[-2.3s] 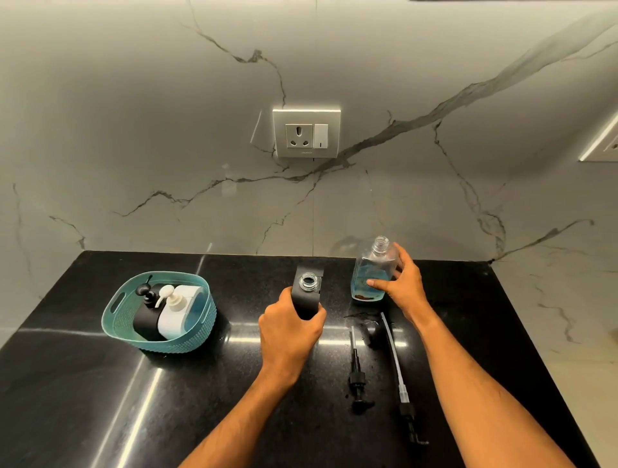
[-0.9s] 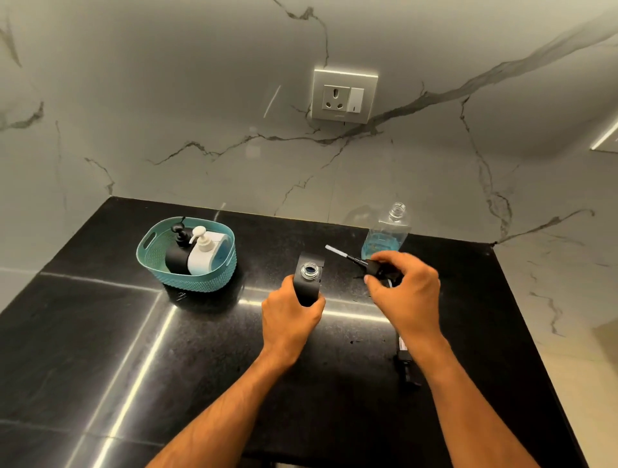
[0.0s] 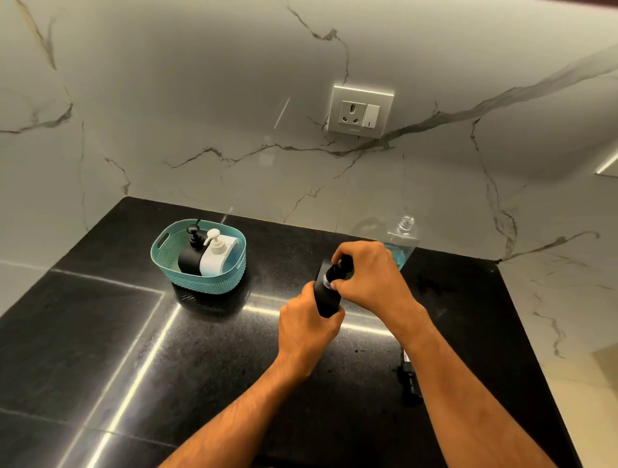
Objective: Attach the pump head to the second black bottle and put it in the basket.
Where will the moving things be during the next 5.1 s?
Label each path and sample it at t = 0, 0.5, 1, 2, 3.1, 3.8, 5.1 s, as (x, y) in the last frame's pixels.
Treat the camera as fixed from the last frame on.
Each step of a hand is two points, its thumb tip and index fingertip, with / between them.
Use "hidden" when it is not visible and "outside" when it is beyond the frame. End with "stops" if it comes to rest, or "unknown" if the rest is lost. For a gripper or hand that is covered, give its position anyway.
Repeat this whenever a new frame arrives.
black bottle: (326, 294) (325, 293) (327, 286) (332, 288) (330, 285) (323, 280) (243, 246)
black pump head with short tube: (339, 270) (334, 270) (338, 266) (344, 265) (343, 261) (335, 256) (249, 224)
left hand: (339, 304)/(325, 293) (338, 300)/(324, 288) (342, 295)/(325, 282) (345, 296)/(330, 282) (345, 292)/(330, 280) (339, 289)/(323, 276) (254, 259)/(245, 251)
right hand: (334, 283)/(334, 263) (312, 288)/(334, 243) (331, 284)/(340, 252) (333, 284)/(343, 251) (333, 279)/(336, 252) (326, 273)/(331, 247) (232, 265)/(245, 215)

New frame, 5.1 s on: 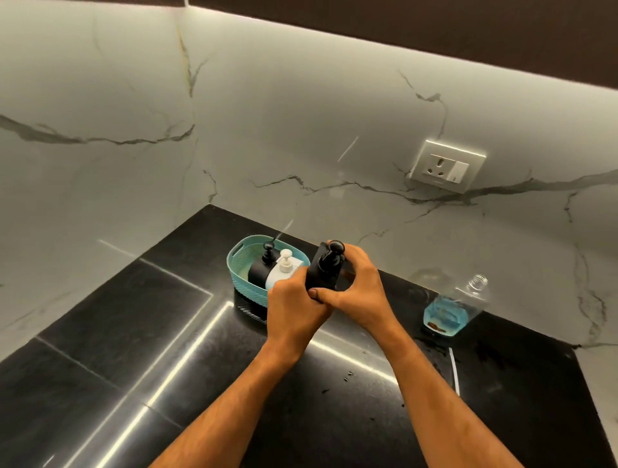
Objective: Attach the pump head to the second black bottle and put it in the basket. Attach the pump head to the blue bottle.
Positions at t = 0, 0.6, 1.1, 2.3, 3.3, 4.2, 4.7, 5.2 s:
black bottle: (322, 273) (253, 212) (248, 232) (248, 255) (263, 253) (288, 237) stops
black pump head with short tube: (333, 255) (260, 193) (249, 215) (253, 241) (268, 236) (293, 221) stops
teal plastic basket: (261, 273) (261, 273) (261, 273) (261, 273) (283, 261) (306, 247) stops
left hand: (330, 288)/(321, 278) (258, 231)/(250, 211) (252, 244)/(245, 233) (254, 261)/(241, 242) (250, 249)/(263, 245) (274, 235)/(283, 230) (275, 230)/(275, 227) (309, 241)/(301, 231)
right hand: (310, 289)/(328, 245) (240, 218)/(261, 187) (238, 234)/(255, 216) (263, 231)/(269, 222) (315, 275)/(310, 258) (336, 256)/(332, 242) (343, 252)/(338, 248) (370, 267)/(371, 261)

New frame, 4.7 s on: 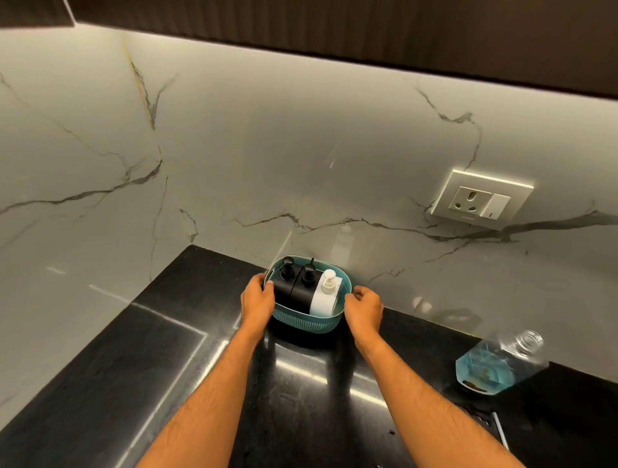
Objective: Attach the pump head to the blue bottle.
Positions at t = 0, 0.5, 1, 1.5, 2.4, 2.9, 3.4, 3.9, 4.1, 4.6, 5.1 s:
black pump head with long tube: (501, 431) (501, 431) (501, 431) (501, 431) outside outside (593, 419) outside outside (574, 342) (495, 346)
clear bottle of blue liquid: (498, 364) (498, 364) (498, 364) (498, 364) (498, 363) (500, 371) (488, 373) (443, 373) (433, 372) (438, 379) (468, 404)
left hand: (268, 282)/(267, 275) (311, 303)/(300, 288) (434, 359)/(415, 335) (502, 390)/(469, 349) (527, 372)/(497, 330) (530, 384)/(498, 337) (523, 386)/(486, 340) (472, 389)/(440, 342) (461, 386)/(432, 342) (464, 395)/(437, 348) (503, 427)/(472, 366)
right hand: (352, 301)/(345, 296) (390, 329)/(389, 318) (484, 396)/(481, 385) outside outside outside (609, 432)/outside outside outside (590, 377)/outside (514, 393)/(522, 368)

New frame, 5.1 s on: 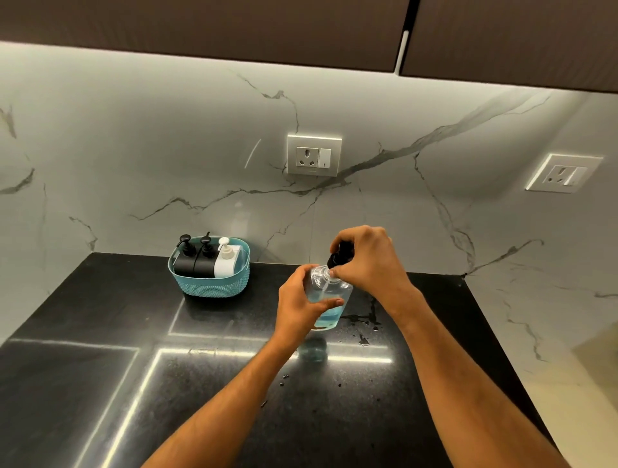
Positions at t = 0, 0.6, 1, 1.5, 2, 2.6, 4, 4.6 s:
black pump head with long tube: (341, 256) (337, 258) (338, 256) (341, 255) (348, 251) (356, 254) (358, 257) (369, 255)
clear bottle of blue liquid: (327, 299) (328, 305) (329, 305) (330, 303) (335, 301) (343, 302) (346, 309) (353, 306)
left hand: (343, 301)/(321, 270) (342, 300)/(321, 270) (345, 295)/(325, 266) (347, 295)/(327, 264) (349, 293)/(330, 263) (358, 297)/(339, 264) (360, 298)/(340, 269) (370, 296)/(349, 269)
right hand: (331, 268)/(333, 252) (318, 276)/(337, 235) (322, 274)/(337, 243) (334, 274)/(343, 247) (333, 270)/(346, 245) (337, 270)/(357, 256) (342, 277)/(348, 250) (354, 271)/(361, 251)

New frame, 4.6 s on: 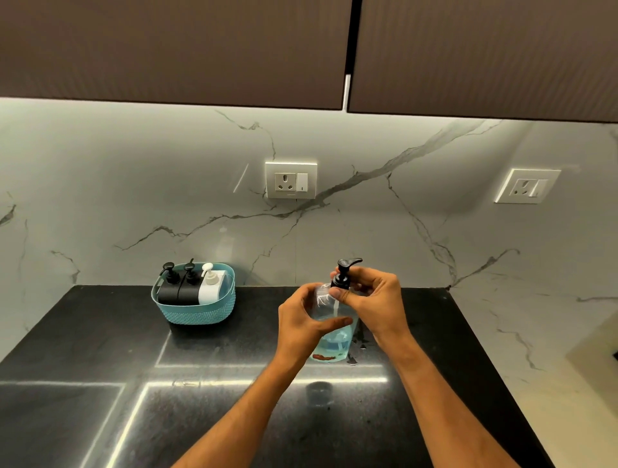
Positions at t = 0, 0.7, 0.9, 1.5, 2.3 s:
black pump head with long tube: (343, 274) (372, 267) (376, 255) (373, 243) (370, 249)
clear bottle of blue liquid: (333, 325) (361, 311) (365, 297) (368, 275) (367, 276)
left hand: (348, 315)/(327, 289) (374, 305)/(355, 280) (378, 293)/(360, 268) (377, 273)/(361, 254) (372, 275)/(357, 256)
right hand: (331, 290)/(337, 270) (372, 262)/(379, 253) (373, 255)/(383, 242) (372, 267)/(376, 246) (372, 272)/(373, 251)

